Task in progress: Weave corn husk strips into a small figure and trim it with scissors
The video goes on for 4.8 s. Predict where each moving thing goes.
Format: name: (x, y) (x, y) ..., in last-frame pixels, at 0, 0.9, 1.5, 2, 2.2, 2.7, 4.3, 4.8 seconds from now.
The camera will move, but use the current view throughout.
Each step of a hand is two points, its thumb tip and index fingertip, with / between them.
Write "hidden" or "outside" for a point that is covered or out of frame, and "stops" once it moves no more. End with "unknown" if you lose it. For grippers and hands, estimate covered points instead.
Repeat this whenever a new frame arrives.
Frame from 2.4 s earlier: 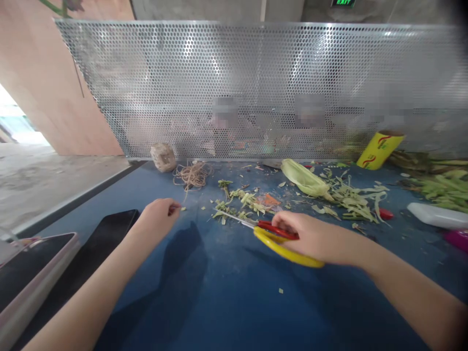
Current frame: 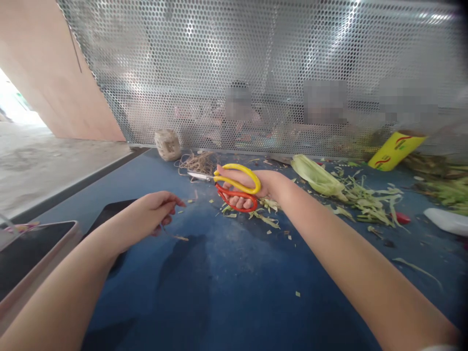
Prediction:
scissors with red and yellow handles: (227, 184) (338, 303) (334, 307) (337, 310) (335, 314) (337, 317) (271, 260) (277, 261)
longer piece of twine: (170, 216) (227, 256) (237, 298) (230, 289) (235, 298) (233, 309) hidden hidden
shorter piece of twine: hidden (236, 226) (244, 241) (256, 246) (249, 236) (240, 252) (201, 224) (208, 197)
left hand: (181, 205)/(183, 208) (245, 242)/(229, 214) (250, 284)/(249, 228) (248, 275)/(252, 239) (254, 288)/(259, 247) (254, 295)/(262, 277) (199, 214)/(206, 208) unknown
right hand: (213, 168)/(231, 195) (335, 284)/(317, 326) (336, 290)/outside (356, 310)/(325, 339) (356, 314)/(327, 342) (356, 317)/(324, 342) (272, 271)/(275, 253) (314, 188)/(325, 176)

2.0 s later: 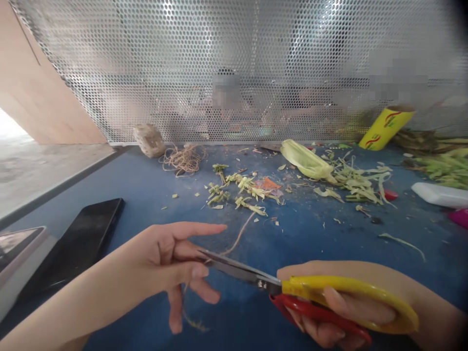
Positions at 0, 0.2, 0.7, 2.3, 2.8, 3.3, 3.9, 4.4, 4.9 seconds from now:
scissors with red and yellow handles: (307, 297) (306, 301) (307, 304) (252, 249) (256, 251) stops
longer piece of twine: (187, 288) (190, 298) (191, 308) hidden hidden (162, 220) stops
shorter piece of twine: (238, 237) (230, 228) (221, 244) (184, 220) (189, 191) (189, 191) hidden hidden hidden
whole corn husk bundle: (306, 161) (306, 161) (306, 161) (306, 161) (301, 154) (309, 138) (274, 198) (274, 206) (275, 204)
left hand: (216, 269)/(229, 231) (222, 282)/(235, 238) (223, 289)/(238, 268) (174, 210)/(184, 203) unknown
right hand: (324, 296)/(300, 326) (325, 300)/(303, 327) (324, 303)/(299, 328) (253, 261)/(258, 242) (299, 172)/(311, 159) (314, 168)/(336, 136) (323, 228)/(306, 167) (317, 234)/(300, 174) (318, 236)/(300, 173)

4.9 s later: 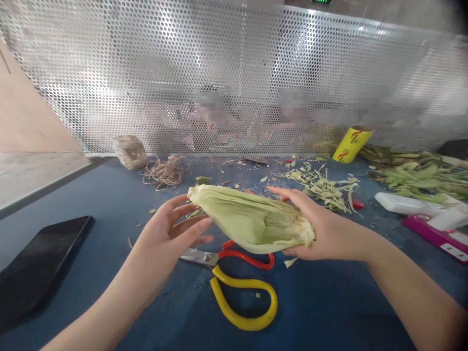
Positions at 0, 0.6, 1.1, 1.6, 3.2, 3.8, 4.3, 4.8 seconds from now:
whole corn husk bundle: (252, 219) (254, 219) (257, 224) (255, 216) (235, 238) (237, 237) (233, 248) (225, 246)
narrow corn husk leaf: hidden hidden hidden hidden (175, 238) (196, 218) (214, 240) (218, 223)
left hand: (210, 217)/(200, 200) (202, 214)/(196, 204) (198, 215)/(199, 215) (193, 209)/(197, 218) (239, 238)/(237, 217) (229, 222)/(232, 203) (226, 226)/(238, 208) (234, 233)/(242, 212)
right hand: (287, 251)/(272, 190) (295, 254)/(270, 195) (296, 251)/(278, 191) (286, 242)/(276, 188) (275, 218)/(255, 207) (262, 239)/(249, 205) (274, 238)/(250, 234) (253, 251)/(237, 233)

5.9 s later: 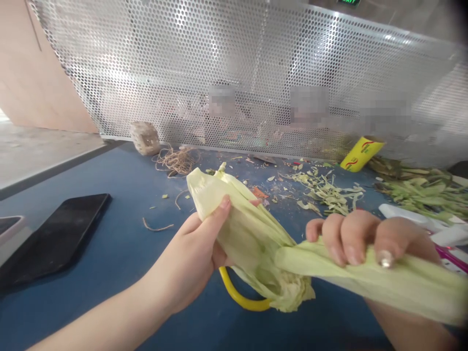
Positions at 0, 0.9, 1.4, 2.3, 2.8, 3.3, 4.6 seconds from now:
whole corn husk bundle: (249, 234) (256, 215) (267, 229) (288, 187) (288, 181) (351, 165) (307, 173)
wide corn husk leaf: hidden hidden hidden hidden (190, 242) (266, 216) (221, 288)
narrow corn husk leaf: (373, 275) (301, 226) (228, 218) hidden hidden (335, 260) (225, 275)
left hand: (236, 203)/(255, 203) (245, 188)/(265, 182) (241, 185)/(268, 189) unknown
right hand: (423, 271)/(394, 288) (297, 251)/(278, 205) (307, 225)/(277, 210) (308, 217)/(298, 199) (302, 199)/(295, 189) (350, 177)/(349, 171) (303, 168)/(307, 162)

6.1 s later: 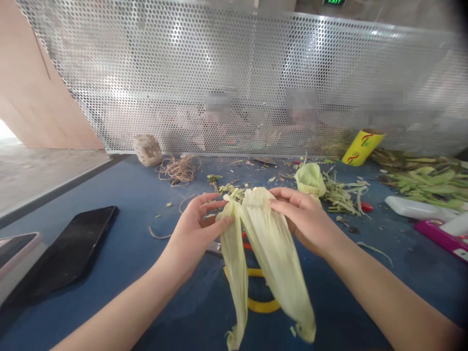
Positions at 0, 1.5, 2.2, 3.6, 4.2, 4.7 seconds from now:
wide corn husk leaf: (278, 258) (333, 275) (333, 275) (301, 272) (286, 284) (291, 279)
narrow corn husk leaf: (235, 273) (243, 253) (244, 257) (357, 212) stops
left hand: (234, 212)/(221, 198) (247, 225)/(236, 204) (240, 213)/(219, 182) (270, 235)/(274, 232) (270, 232)/(262, 243) (254, 233)/(248, 247)
right hand: (267, 201)/(262, 200) (260, 215)/(252, 203) (262, 207)/(253, 211) (275, 216)/(273, 216) (262, 223)/(262, 229) (270, 209)/(272, 216)

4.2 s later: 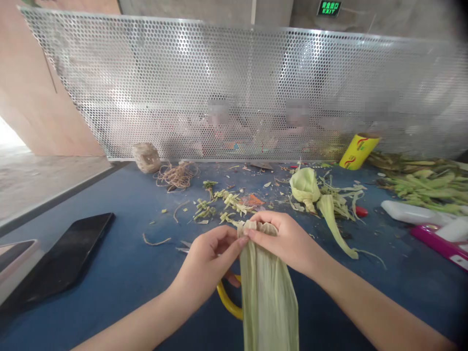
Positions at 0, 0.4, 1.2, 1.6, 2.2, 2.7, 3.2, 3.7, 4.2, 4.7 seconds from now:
whole corn husk bundle: (305, 186) (305, 186) (305, 186) (305, 186) (305, 186) (305, 186) (305, 186) (297, 179) (289, 184) (289, 182)
wide corn husk leaf: (268, 292) (273, 287) (318, 191) (306, 296) (248, 278) (233, 278) (228, 271) (224, 267) (221, 264) (230, 266)
narrow corn husk leaf: (333, 222) (333, 222) (333, 222) (333, 222) (333, 222) (333, 222) (332, 223) (319, 213) (306, 202) (326, 206)
thin corn husk strip: hidden (242, 245) (136, 271) (234, 286) (332, 192) (384, 142) hidden hidden hidden hidden
left hand: (253, 240)/(247, 252) (239, 241)/(233, 255) (179, 226)/(171, 266) (243, 243)/(229, 263) (255, 246)/(235, 224) (249, 242)/(246, 236) (241, 235)/(238, 229) (235, 229)/(232, 225) (229, 222)/(228, 222) (232, 225)/(225, 231)
right hand: (248, 231)/(249, 237) (256, 217)/(260, 224) (335, 167)/(339, 172) (251, 235)/(244, 238) (247, 220)/(236, 221) (393, 160)/(403, 132) (322, 206)/(328, 209) (298, 194)/(300, 189) (297, 189)/(297, 188) (259, 199)/(255, 193)

